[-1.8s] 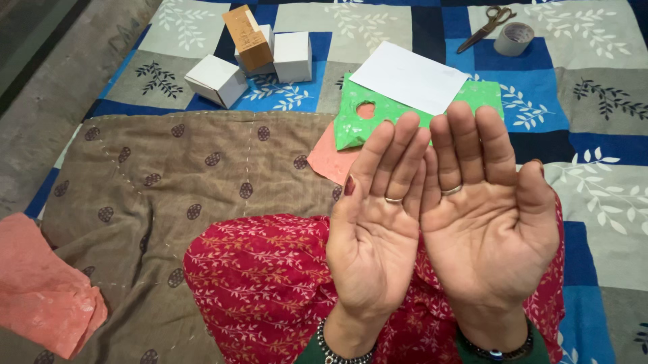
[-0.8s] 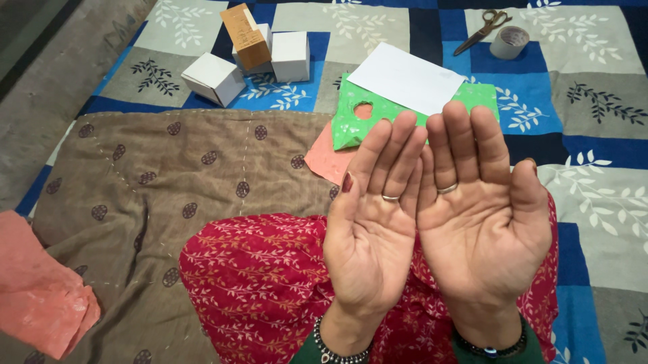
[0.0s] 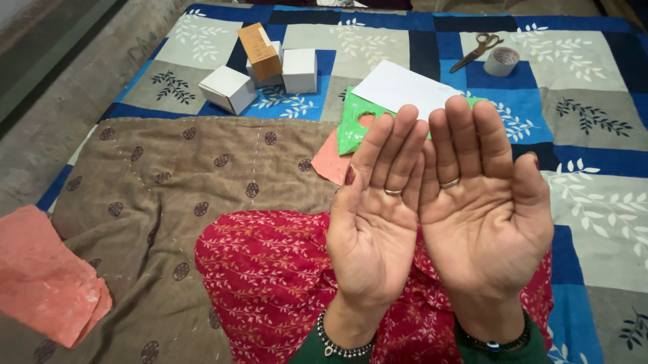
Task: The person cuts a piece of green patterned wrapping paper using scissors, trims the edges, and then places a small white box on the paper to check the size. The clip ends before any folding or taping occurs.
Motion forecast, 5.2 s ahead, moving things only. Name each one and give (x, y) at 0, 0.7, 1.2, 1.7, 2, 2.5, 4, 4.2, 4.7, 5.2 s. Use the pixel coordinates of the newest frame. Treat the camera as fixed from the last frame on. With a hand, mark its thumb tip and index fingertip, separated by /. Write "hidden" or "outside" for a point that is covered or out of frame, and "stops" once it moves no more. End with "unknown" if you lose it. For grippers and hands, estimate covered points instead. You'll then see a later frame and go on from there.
green patterned wrapping sheet: (390, 114) (390, 114) (390, 114) (390, 114) (390, 114) (415, 96) (318, 125) (308, 129) (306, 128) (335, 127)
salmon pink wrapping sheet: (332, 160) (332, 160) (332, 160) (332, 160) (332, 160) (332, 160) (232, 135) (247, 123) stops
folded salmon pink wrapping sheet: (46, 278) (46, 278) (46, 278) (46, 278) (46, 278) (46, 278) (46, 278) (46, 278) (16, 251) (188, 131)
left hand: (353, 171)/(387, 116) (374, 158)/(406, 115) (420, 94)/(442, 75) (444, 99)/(450, 86) (442, 113)/(443, 97) (382, 175)/(369, 137) (203, 162)/(175, 169) (158, 224)/(117, 227) (134, 235)/(115, 235) (276, 165)/(264, 152)
right hand: (529, 155)/(481, 114) (526, 149)/(483, 109) (509, 101)/(489, 75) (465, 105)/(463, 86) (445, 117)/(445, 101) (408, 175)/(399, 149) (330, 196)/(322, 161) (289, 193)/(279, 156) (278, 180)/(269, 146) (358, 175)/(358, 142)

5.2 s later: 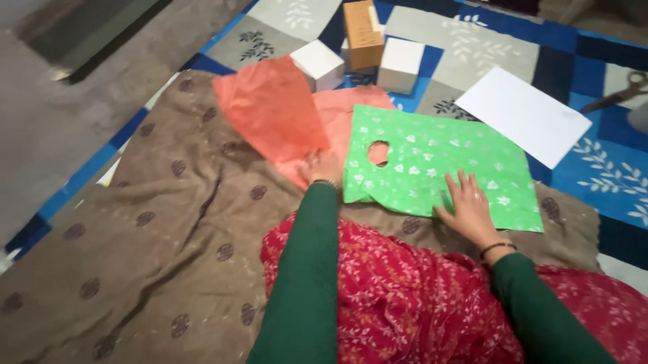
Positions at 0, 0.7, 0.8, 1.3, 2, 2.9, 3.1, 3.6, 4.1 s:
green patterned wrapping sheet: (440, 167) (414, 162) (428, 169) (432, 177) (440, 200) stops
white paper sheet: (523, 116) (523, 116) (523, 116) (523, 116) (523, 116) outside (618, 232) (542, 238) (488, 192)
large metal scissors: (618, 97) (618, 97) (618, 97) (618, 97) outside outside outside (517, 111) (373, 109)
folded salmon pink wrapping sheet: (273, 116) (283, 104) stops
left hand: (346, 168)/(337, 150) (351, 141)/(348, 133) (360, 149)/(349, 131) (513, 186)/(505, 156) (567, 204)/(564, 155) (572, 195)/(525, 189) (601, 207)/(559, 179) (599, 134)/(596, 126) (400, 136)/(405, 140)
right hand: (434, 210)/(447, 174) (448, 221)/(436, 193) (453, 225)/(440, 197) (535, 184)/(546, 171) outside outside outside (555, 259)/(589, 208) (499, 278)/(509, 227)

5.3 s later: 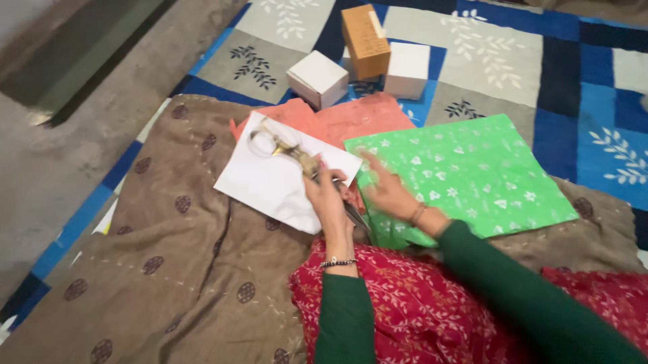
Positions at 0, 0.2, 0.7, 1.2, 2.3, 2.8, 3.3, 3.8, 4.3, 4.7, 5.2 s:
green patterned wrapping sheet: (461, 180) (461, 180) (461, 180) (458, 193) (486, 175) (492, 175) (502, 173) (480, 177) (486, 171) (491, 173) (495, 175)
white paper sheet: (281, 174) (290, 185) stops
large metal scissors: (307, 165) (423, 176) (454, 256) (582, 219) (565, 205) (565, 208) (500, 256) (474, 262) (475, 283) (464, 264) (460, 255)
left hand: (326, 166)/(325, 159) (415, 196)/(412, 188) (455, 262)/(455, 243) (400, 235)/(380, 198) (390, 216)/(387, 206) (411, 219)/(396, 211) (439, 224)/(428, 220) (423, 211)/(422, 211) (428, 209)/(428, 205) (438, 214)/(435, 210) (447, 216)/(440, 215)
right hand: (365, 186)/(357, 158) (483, 195)/(487, 159) (485, 304)/(471, 292) (550, 232)/(539, 238) (543, 213)/(527, 218) (541, 216)/(528, 221) (513, 278)/(491, 291) (487, 283)/(469, 304) (492, 300)/(468, 308) (473, 280)/(454, 298) (466, 267)/(447, 289)

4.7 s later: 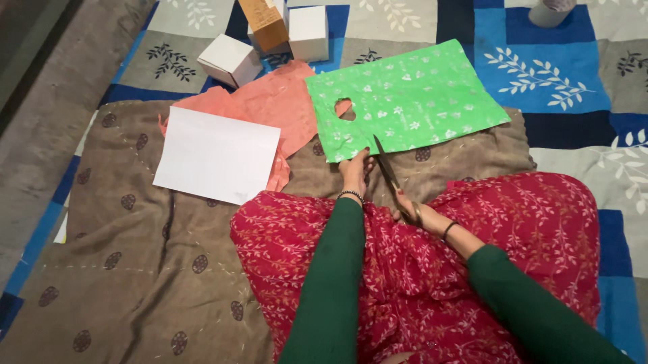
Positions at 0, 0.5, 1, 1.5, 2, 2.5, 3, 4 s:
large metal scissors: (394, 185) (389, 178) (386, 174) stops
right hand: (401, 195)/(394, 216) (393, 186)/(386, 210) (389, 185)/(383, 209) stops

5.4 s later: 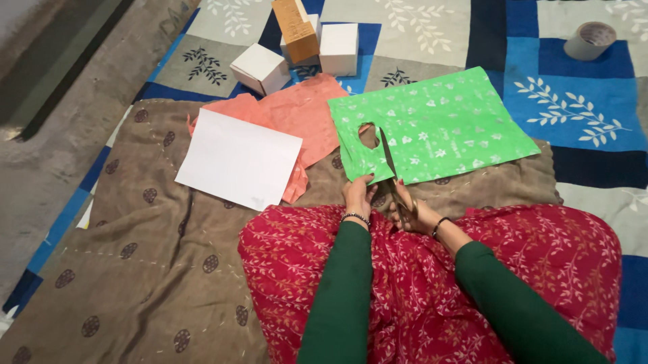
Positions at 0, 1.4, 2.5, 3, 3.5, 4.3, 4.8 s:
green patterned wrapping sheet: (430, 128) (431, 126) (433, 123) (442, 119) (467, 119) (465, 123) (454, 118)
large metal scissors: (395, 180) (391, 164) (387, 143) (402, 141) (429, 157) (421, 156) (418, 149)
green patterned offcut strip: hidden hidden hidden hidden (383, 158) (396, 170) (360, 145)
left hand: (369, 176)/(366, 172) (371, 181)/(369, 175) (371, 177)/(367, 170) (374, 162)/(368, 151) (372, 178)/(372, 157) (402, 174)/(383, 155) (348, 141)/(334, 123)
right hand: (400, 186)/(392, 210) (392, 164)/(387, 191) (388, 143)/(388, 170) (404, 141)/(401, 169) (430, 158)/(418, 184) (430, 161)/(427, 189) (429, 156)/(418, 181)

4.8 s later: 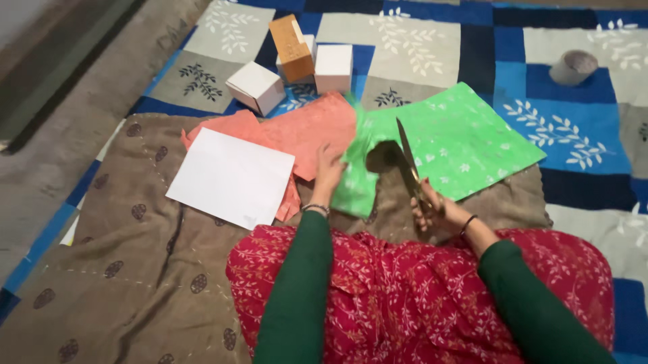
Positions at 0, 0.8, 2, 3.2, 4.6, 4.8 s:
green patterned wrapping sheet: (451, 144) (443, 145) (443, 147) (445, 146) (463, 146) (463, 146)
large metal scissors: (414, 174) (396, 173) (393, 176) (388, 169) (460, 166) (471, 174)
green patterned offcut strip: (356, 167) (366, 188) (366, 192) (370, 195) (212, 249) (212, 249)
left hand: (344, 163)/(331, 144) (362, 192)/(349, 172) (361, 198)/(359, 181) (365, 202)/(364, 185) (292, 178)/(292, 161) (411, 184)/(405, 186)
right hand: (425, 182)/(414, 206) (404, 175)/(399, 202) (397, 179)/(400, 204) (390, 173)/(401, 200) (459, 177)/(450, 195) (471, 188)/(456, 200)

